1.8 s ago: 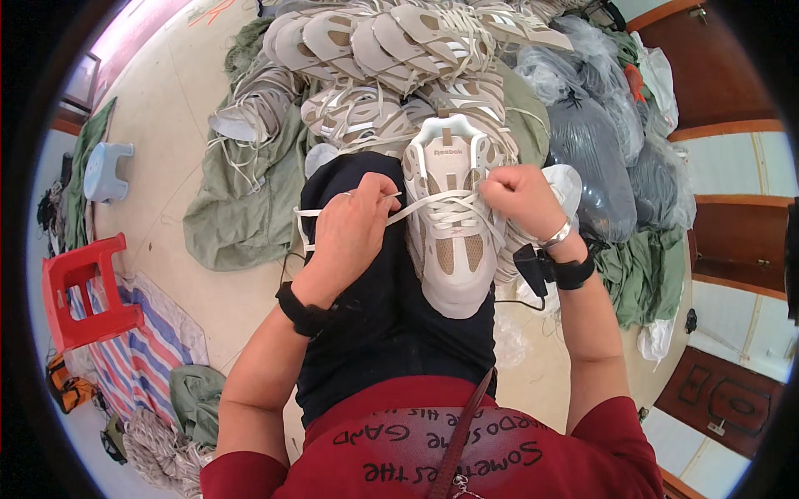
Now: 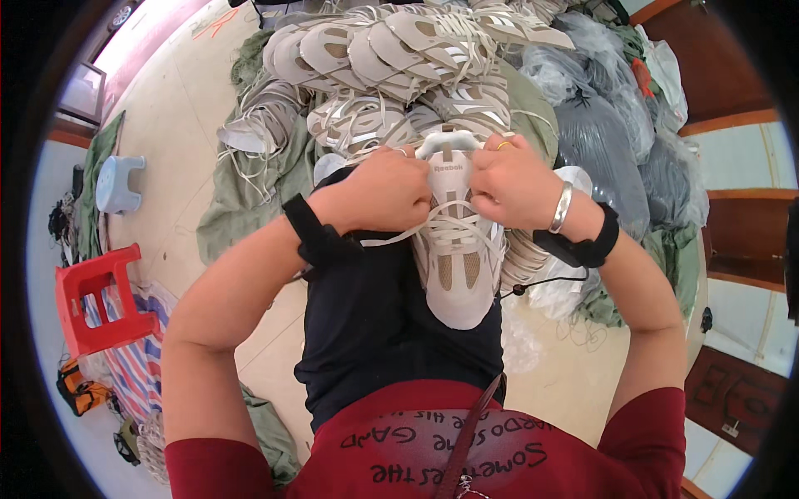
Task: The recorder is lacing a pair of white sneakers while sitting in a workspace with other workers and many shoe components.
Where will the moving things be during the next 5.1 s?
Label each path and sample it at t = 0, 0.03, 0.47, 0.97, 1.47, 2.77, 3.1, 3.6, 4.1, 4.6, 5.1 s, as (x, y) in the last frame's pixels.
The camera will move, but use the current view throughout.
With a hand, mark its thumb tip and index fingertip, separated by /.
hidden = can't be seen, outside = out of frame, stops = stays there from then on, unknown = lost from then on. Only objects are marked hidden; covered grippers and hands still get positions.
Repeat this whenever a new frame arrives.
beige and white sneaker upper: (456, 228) (456, 228) (462, 221) (456, 211) (459, 210) (448, 224) (463, 222) (445, 231) (451, 229) stops
cream flat shoelace: (448, 222) (448, 221) (446, 203) (436, 187) (446, 192) (433, 199) (452, 194) (440, 201) (445, 201) stops
left hand: (417, 206)/(407, 207) (417, 207)/(408, 207) (431, 150)/(428, 148) (420, 99)/(414, 88) (447, 128)/(458, 144) (457, 312)/(478, 288) (451, 330)/(471, 310) (404, 80)/(427, 93) (443, 49)/(466, 78) (415, 128)/(407, 116) (449, 315)/(477, 283)
right hand: (477, 203)/(489, 197) (478, 202)/(487, 197) (465, 119)/(465, 117) (435, 83)/(430, 98) (444, 89)/(428, 92) (439, 134)/(429, 151) outside unknown

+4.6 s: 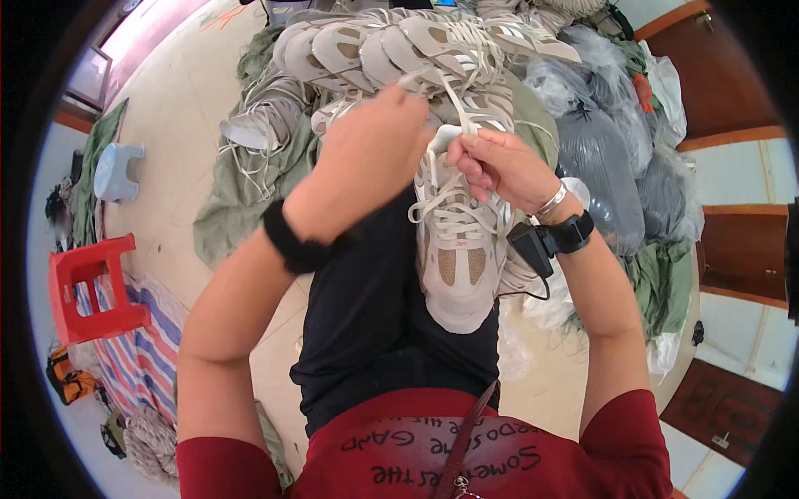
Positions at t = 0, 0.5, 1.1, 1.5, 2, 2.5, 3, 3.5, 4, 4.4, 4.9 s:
cream flat shoelace: (452, 200) (455, 204) (457, 212) (455, 210) (454, 210) (462, 211) (468, 213) (458, 211) (455, 210) (472, 203) (481, 214)
left hand: (425, 130)/(417, 119) (449, 319)/(477, 288) (443, 206)/(429, 198) (421, 207)/(414, 196) (449, 314)/(470, 287) (453, 240)/(458, 214) (457, 221)/(448, 206) (445, 313)/(469, 284) (446, 303)/(466, 273) (447, 198)/(457, 179) (400, 244)/(398, 268)
right hand: (468, 136)/(451, 160) (495, 58)/(479, 69) (483, 139)/(467, 150) (485, 138)/(465, 150) (542, 71)/(521, 75) (541, 75)/(509, 82) (546, 84)/(511, 93) (553, 83)/(518, 93) (587, 87)/(557, 84) (623, 208)/(578, 229) (683, 244)/(684, 248)

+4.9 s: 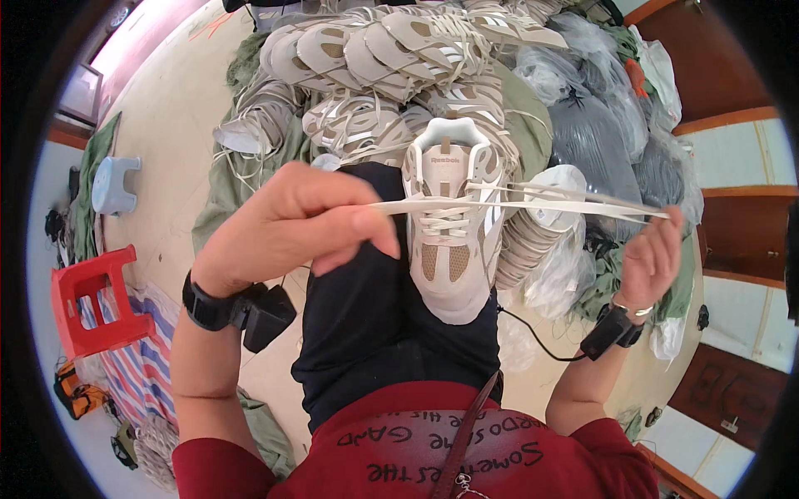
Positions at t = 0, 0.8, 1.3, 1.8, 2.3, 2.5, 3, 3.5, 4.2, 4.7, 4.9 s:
cream flat shoelace: (468, 203) (438, 216) (422, 220) (417, 207) (422, 207) (423, 208) (424, 207) (440, 207) stops
left hand: (383, 235)/(384, 261) (419, 292)/(415, 283) (313, 213)/(312, 208) (421, 268)/(419, 249) (428, 270)/(430, 248) (437, 282)/(437, 259) (429, 282)/(420, 279) (424, 193)/(421, 184) (429, 188)/(423, 182) (436, 188)/(422, 183) (439, 188)/(426, 184)
right hand: (681, 226)/(683, 230) (427, 296)/(429, 287) (504, 272)/(498, 285) (434, 283)/(442, 286) (436, 295)/(438, 289) (428, 291)/(432, 288) (441, 265)/(445, 255) (460, 231)/(462, 198) (474, 210)/(454, 188) (473, 222)/(466, 188) (473, 222)/(463, 189)

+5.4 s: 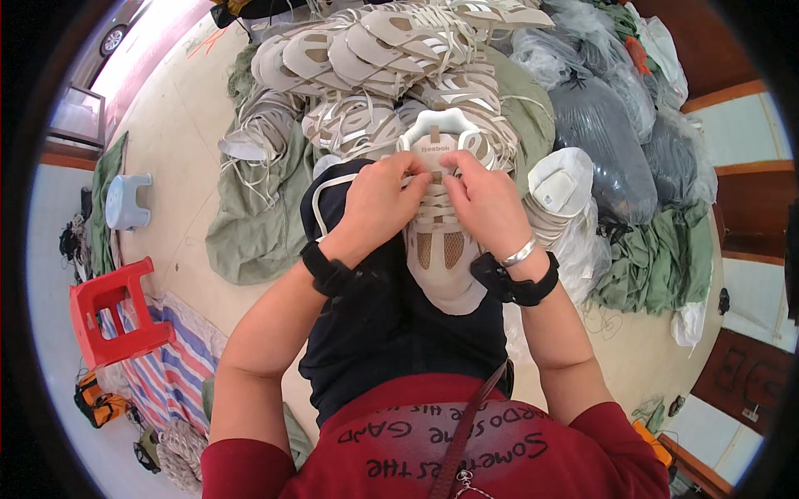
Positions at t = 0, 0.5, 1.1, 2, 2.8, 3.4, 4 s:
cream flat shoelace: (436, 200) (432, 201) (440, 194) (474, 198) (452, 189) (467, 192) (443, 241)
left hand: (426, 179)/(416, 173) (423, 181)/(414, 177) (423, 200)/(421, 176) (387, 177)/(396, 145) (429, 186)/(419, 168) (444, 218)/(443, 175) (468, 239)/(473, 177)
right hand: (447, 179)/(447, 159) (451, 181)/(456, 174) (461, 186)/(468, 181) (597, 340)/(600, 342) (528, 318)/(527, 320) (496, 194)/(502, 185) outside

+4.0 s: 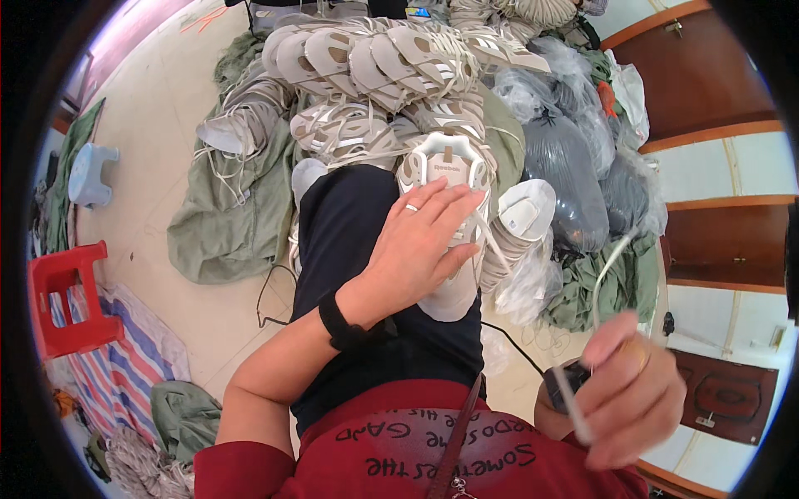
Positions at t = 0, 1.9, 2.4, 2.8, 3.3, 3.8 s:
cream flat shoelace: (492, 241) (431, 226) (447, 216) (447, 220) (454, 213) (459, 212)
left hand: (466, 249)/(479, 195) (327, 194)/(365, 192) (464, 284)/(462, 299) (472, 295)/(466, 307) (479, 304)/(466, 312) (434, 255)/(444, 242)
right hand: (603, 451)/(594, 462) (551, 231)/(542, 221) (461, 277)/(446, 264) (472, 271)/(458, 270) (509, 253)/(491, 243) (689, 249)/(689, 241)

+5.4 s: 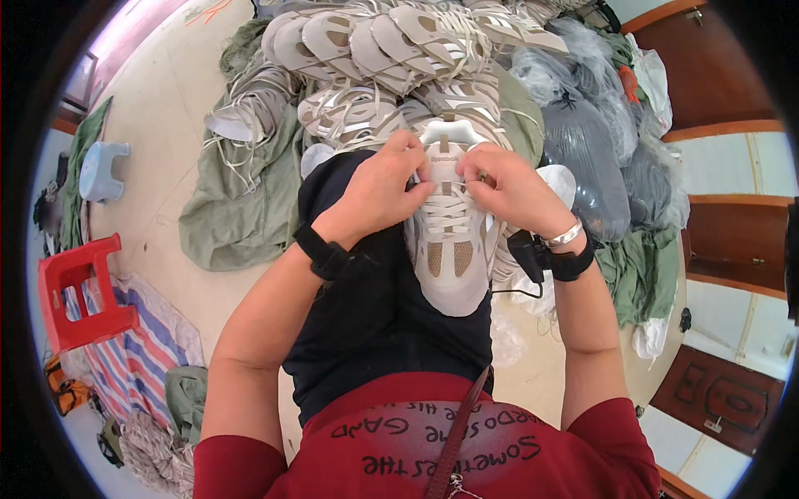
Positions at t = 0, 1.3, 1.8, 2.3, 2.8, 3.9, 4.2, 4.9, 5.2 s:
left hand: (429, 188)/(419, 178) (425, 191)/(416, 179) (425, 190)/(417, 180) (427, 192)/(419, 180) (427, 190)/(419, 180) (423, 192)/(416, 180) (426, 187)/(424, 177) (418, 185)/(417, 168) (391, 177)/(383, 172)
right hand: (477, 181)/(474, 178) (465, 183)/(465, 182) (467, 183)/(466, 182) (471, 186)/(476, 190) (464, 181)/(468, 183) (449, 180)/(454, 173) (457, 197)/(459, 183) (480, 232)/(489, 212) (490, 234)/(499, 214)

